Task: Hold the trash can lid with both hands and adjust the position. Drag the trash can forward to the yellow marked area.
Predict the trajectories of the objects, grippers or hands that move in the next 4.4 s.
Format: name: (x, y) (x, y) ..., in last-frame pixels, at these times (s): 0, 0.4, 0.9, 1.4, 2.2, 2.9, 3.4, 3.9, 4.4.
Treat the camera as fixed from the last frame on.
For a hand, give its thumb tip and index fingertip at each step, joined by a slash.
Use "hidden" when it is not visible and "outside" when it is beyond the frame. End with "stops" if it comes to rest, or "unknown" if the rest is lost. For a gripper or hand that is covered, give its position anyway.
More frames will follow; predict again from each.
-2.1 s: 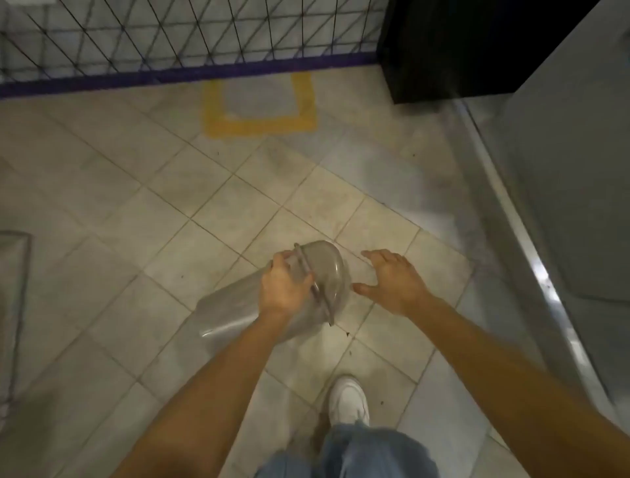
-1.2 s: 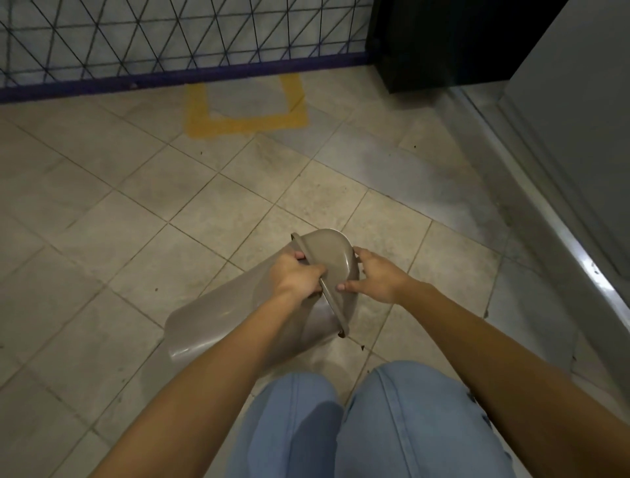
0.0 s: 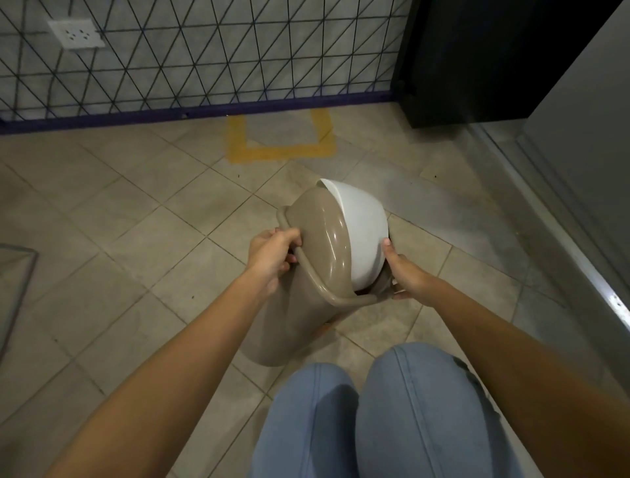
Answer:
beige trash can with white swing lid: (317, 268) (319, 266) (322, 260) (315, 266) (313, 251) (312, 215) (315, 182) (316, 177) (311, 167)
left hand: (299, 243)/(296, 240) (278, 248)/(270, 243) (260, 251)/(269, 239) (251, 252)/(250, 243) (289, 301)/(257, 238) (288, 253)/(260, 214) (295, 217)/(270, 188) (304, 216)/(274, 187) (295, 200)/(267, 172)
right hand: (383, 236)/(384, 255) (391, 230)/(380, 257) (367, 274)/(377, 243) (366, 299)/(370, 247) (356, 295)/(364, 235) (349, 248)/(359, 215) (351, 210)/(360, 181) (357, 201)/(358, 170) (348, 192)/(354, 163)

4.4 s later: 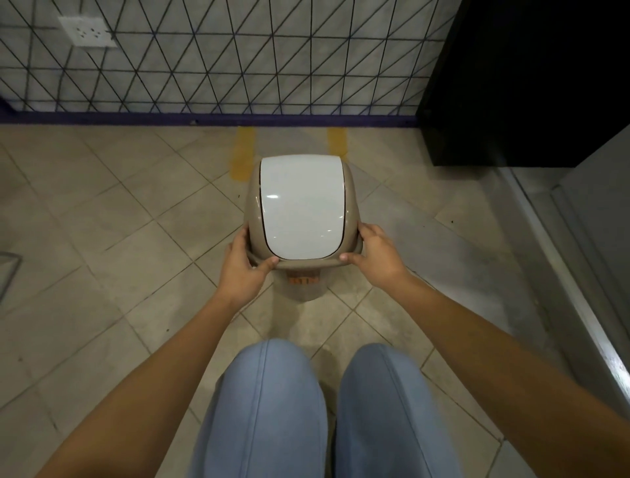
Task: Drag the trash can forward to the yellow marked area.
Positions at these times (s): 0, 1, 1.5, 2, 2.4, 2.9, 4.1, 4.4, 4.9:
beige trash can with white swing lid: (301, 221) (294, 173) (293, 153) (287, 141) (288, 133) (289, 122) (289, 103) (288, 98) (289, 86)
left hand: (277, 258)/(251, 220) (274, 204)/(251, 173) (288, 182)/(259, 150) (279, 173)/(248, 136) (279, 164)/(240, 134) (282, 150)/(246, 123) (282, 127)/(256, 101) (280, 120)/(257, 101) (283, 106)/(254, 90)
right hand: (339, 255)/(352, 218) (329, 203)/(337, 175) (315, 194)/(333, 151) (308, 175)/(324, 134) (312, 166)/(324, 129) (312, 153)/(324, 118) (310, 128)/(324, 101) (309, 119)/(323, 94) (312, 106)/(328, 81)

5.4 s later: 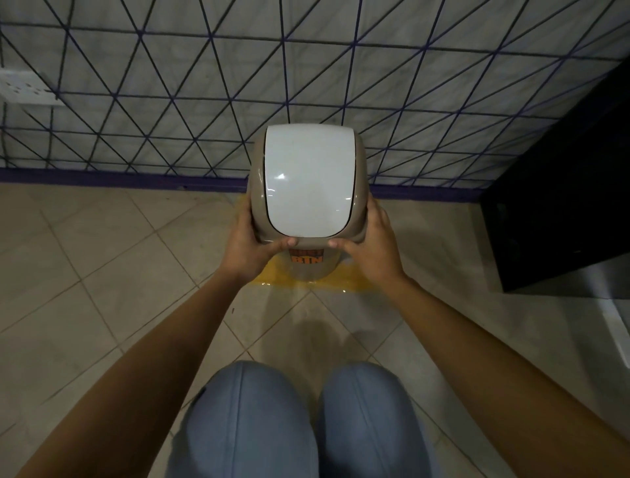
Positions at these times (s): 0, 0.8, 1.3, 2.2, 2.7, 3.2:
beige trash can with white swing lid: (309, 197) (309, 174) (309, 167) stops
left hand: (296, 243)/(263, 193) (292, 215)/(263, 165) (292, 204)/(266, 157) (276, 203)/(257, 157) (287, 209)/(262, 162) (287, 208)/(259, 163)
right hand: (325, 241)/(365, 190) (324, 212)/(362, 166) (326, 201)/(363, 159) (329, 205)/(363, 169) stops

